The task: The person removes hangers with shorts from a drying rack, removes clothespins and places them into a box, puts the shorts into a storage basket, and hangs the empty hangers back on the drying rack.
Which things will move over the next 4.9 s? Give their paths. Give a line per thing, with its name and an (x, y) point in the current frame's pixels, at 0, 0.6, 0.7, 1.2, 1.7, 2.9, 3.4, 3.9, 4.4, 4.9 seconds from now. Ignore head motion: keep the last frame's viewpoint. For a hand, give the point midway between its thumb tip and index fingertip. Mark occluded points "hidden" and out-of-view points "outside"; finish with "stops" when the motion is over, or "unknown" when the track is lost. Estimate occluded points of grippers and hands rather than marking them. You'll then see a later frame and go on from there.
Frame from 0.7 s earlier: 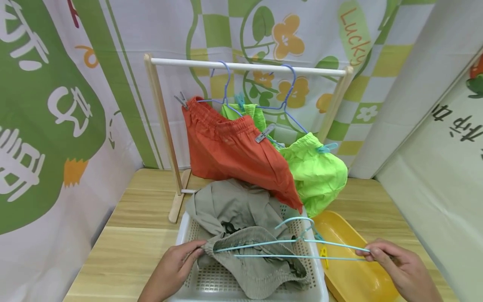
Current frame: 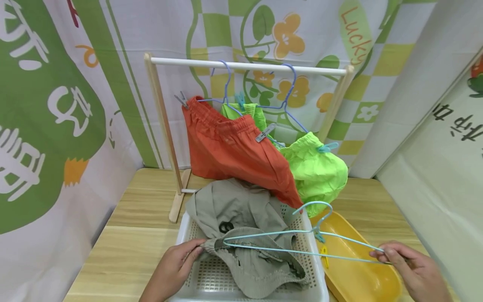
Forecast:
light teal wire hanger: (311, 239) (321, 222) (319, 218) (290, 192) (263, 182) (234, 146) (224, 133) (218, 123) (214, 117) (210, 114)
right hand: (382, 249) (386, 244) (383, 243) (351, 231) (323, 223) (282, 199) (266, 181) (256, 169) (247, 159) (242, 153)

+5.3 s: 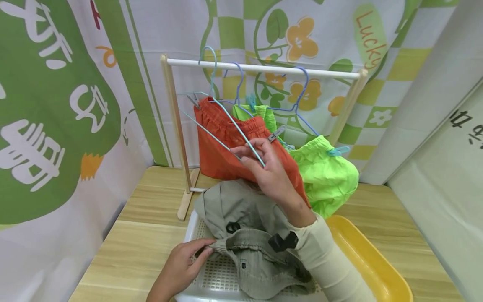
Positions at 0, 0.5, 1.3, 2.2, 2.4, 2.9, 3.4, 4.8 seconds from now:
right hand: (249, 153) (247, 151) (254, 161) (267, 200) (268, 208) (275, 215) (276, 210) (269, 200)

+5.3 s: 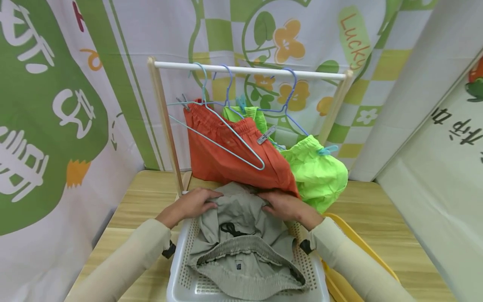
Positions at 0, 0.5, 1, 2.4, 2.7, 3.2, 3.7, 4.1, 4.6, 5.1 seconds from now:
gray-khaki shorts: (242, 237) (243, 238) (244, 237) (245, 241) (245, 241) (247, 237) (249, 243) (252, 251) (253, 263) (252, 258)
left hand: (225, 200) (224, 199) (222, 198) (226, 231) (225, 228) (223, 220) (224, 240) (229, 262) (228, 251) (226, 240)
right hand: (263, 204) (262, 204) (262, 200) (275, 227) (276, 224) (283, 216) (292, 235) (297, 255) (294, 248) (288, 238)

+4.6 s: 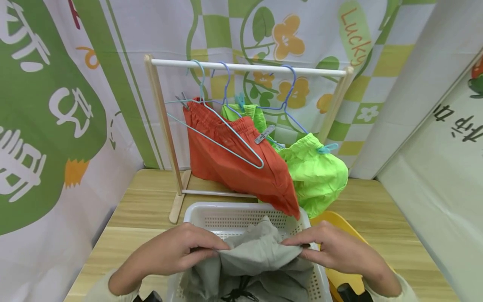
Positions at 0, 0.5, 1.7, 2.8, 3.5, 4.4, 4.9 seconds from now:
gray-khaki shorts: (251, 263) (251, 258) (248, 260) (246, 255) stops
left hand: (227, 251) (225, 239) (221, 277) (221, 267) (207, 230) (192, 219) (191, 220)
right hand: (293, 248) (287, 237) (278, 282) (273, 268) (286, 217) (282, 156) (272, 158)

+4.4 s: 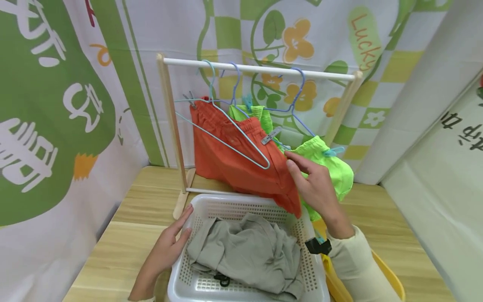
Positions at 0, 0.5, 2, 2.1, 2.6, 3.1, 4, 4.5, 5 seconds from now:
orange shorts: (244, 157) (243, 157) (241, 159) (241, 158) (245, 156) (253, 155) (264, 170) (265, 180) (267, 194)
blue wire hanger: (233, 102) (233, 102) (231, 102) (232, 102) (241, 98) (252, 94) (266, 112) (264, 127) (264, 145)
gray clothespin: (190, 100) (190, 99) (191, 100) (190, 100) (196, 96) (203, 89) (208, 107) (208, 119) (208, 140)
gray clothespin: (271, 136) (270, 137) (267, 138) (269, 137) (278, 133) (292, 132) (309, 153) (309, 167) (311, 180)
right hand: (289, 158) (278, 159) (276, 155) (278, 154) (286, 151) (299, 152) (316, 174) (318, 187) (322, 198)

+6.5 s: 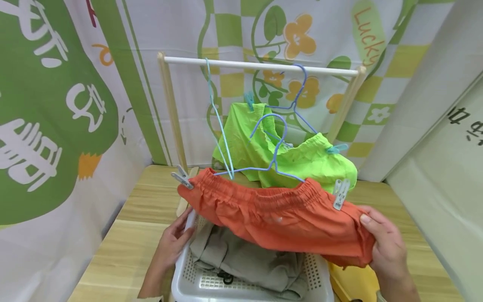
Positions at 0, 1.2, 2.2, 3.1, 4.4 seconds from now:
orange shorts: (278, 220) (265, 223) (259, 237) (258, 247) (258, 252)
blue wire hanger: (272, 166) (277, 163) (265, 185) (259, 198) (259, 211)
gray clothespin: (183, 177) (171, 176) (170, 203) (179, 218) (182, 225)
gray clothespin: (340, 194) (341, 188) (327, 199) (317, 210) (311, 218)
left hand: (197, 217) (198, 221) (171, 202) (189, 223) (191, 230)
right hand: (358, 212) (353, 203) (342, 211) (332, 221) (317, 209)

